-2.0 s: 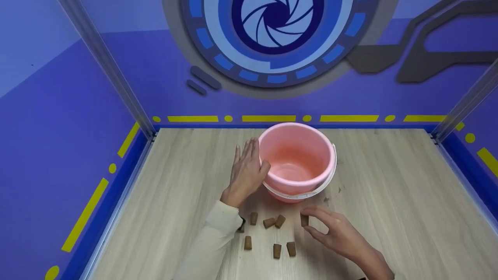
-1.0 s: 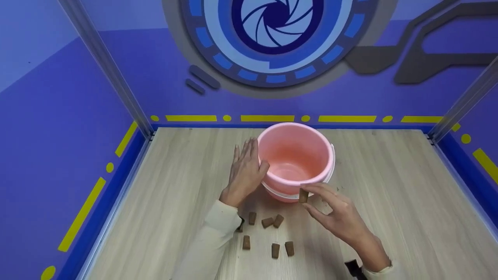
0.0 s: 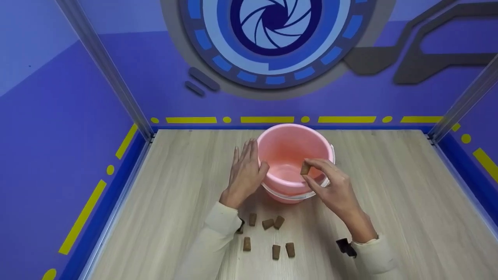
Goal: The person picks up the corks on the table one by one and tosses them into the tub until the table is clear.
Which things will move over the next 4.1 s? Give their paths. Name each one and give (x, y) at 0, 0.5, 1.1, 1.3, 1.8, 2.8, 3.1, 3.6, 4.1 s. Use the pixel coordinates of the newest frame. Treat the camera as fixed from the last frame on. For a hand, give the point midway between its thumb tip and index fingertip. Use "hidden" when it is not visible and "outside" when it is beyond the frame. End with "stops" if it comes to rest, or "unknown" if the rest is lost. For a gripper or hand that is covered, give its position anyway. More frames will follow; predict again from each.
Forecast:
right hand: (308, 172) (306, 172) (305, 173) (306, 172) (321, 149) (319, 142) stops

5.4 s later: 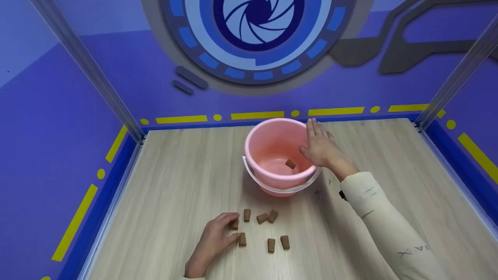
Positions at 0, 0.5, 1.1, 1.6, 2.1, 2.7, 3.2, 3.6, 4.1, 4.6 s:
brown cork: (234, 224) (233, 224) (232, 223) (232, 223) (234, 221) (239, 214) (243, 205) (247, 197) (252, 187) (257, 178)
left hand: (243, 227) (240, 226) (237, 222) (238, 222) (240, 220) (246, 214) (251, 205) (253, 197) (258, 187) (262, 178)

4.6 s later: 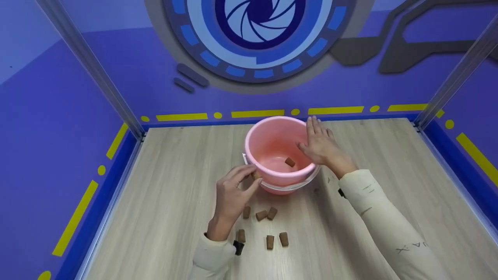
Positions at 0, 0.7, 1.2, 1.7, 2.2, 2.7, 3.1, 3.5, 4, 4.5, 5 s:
brown cork: (257, 175) (263, 164) (266, 159) (268, 159) (268, 159) hidden hidden hidden hidden hidden hidden
left hand: (262, 176) (268, 164) (272, 158) (274, 159) (274, 160) (275, 159) (275, 161) (274, 160) (270, 164) (265, 172) (260, 179)

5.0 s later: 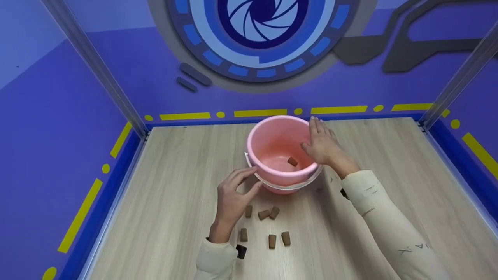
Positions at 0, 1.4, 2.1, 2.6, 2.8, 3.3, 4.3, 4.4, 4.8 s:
left hand: (262, 179) (250, 208) (252, 218) (254, 226) (255, 228) (256, 232) (255, 237) (255, 237) (251, 237)

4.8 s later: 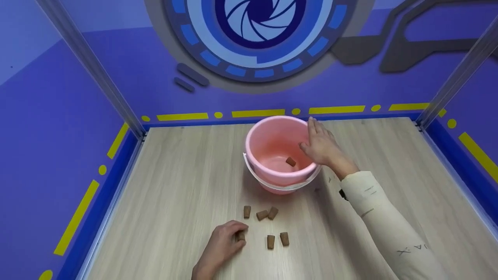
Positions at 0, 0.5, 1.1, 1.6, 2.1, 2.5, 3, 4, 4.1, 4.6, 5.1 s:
brown cork: (241, 235) (244, 233) (245, 231) (245, 230) (248, 228) (247, 228) (251, 212) (259, 171) (259, 168) (260, 160) (263, 157)
left hand: (249, 237) (251, 235) (253, 231) (253, 230) (256, 228) (256, 227) (258, 212) (267, 172) (267, 169) (267, 159) (271, 158)

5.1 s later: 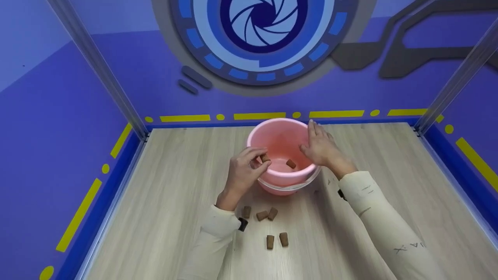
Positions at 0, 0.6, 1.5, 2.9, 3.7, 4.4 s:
left hand: (272, 159) (274, 158) (274, 159) (264, 167) (254, 182) (252, 195)

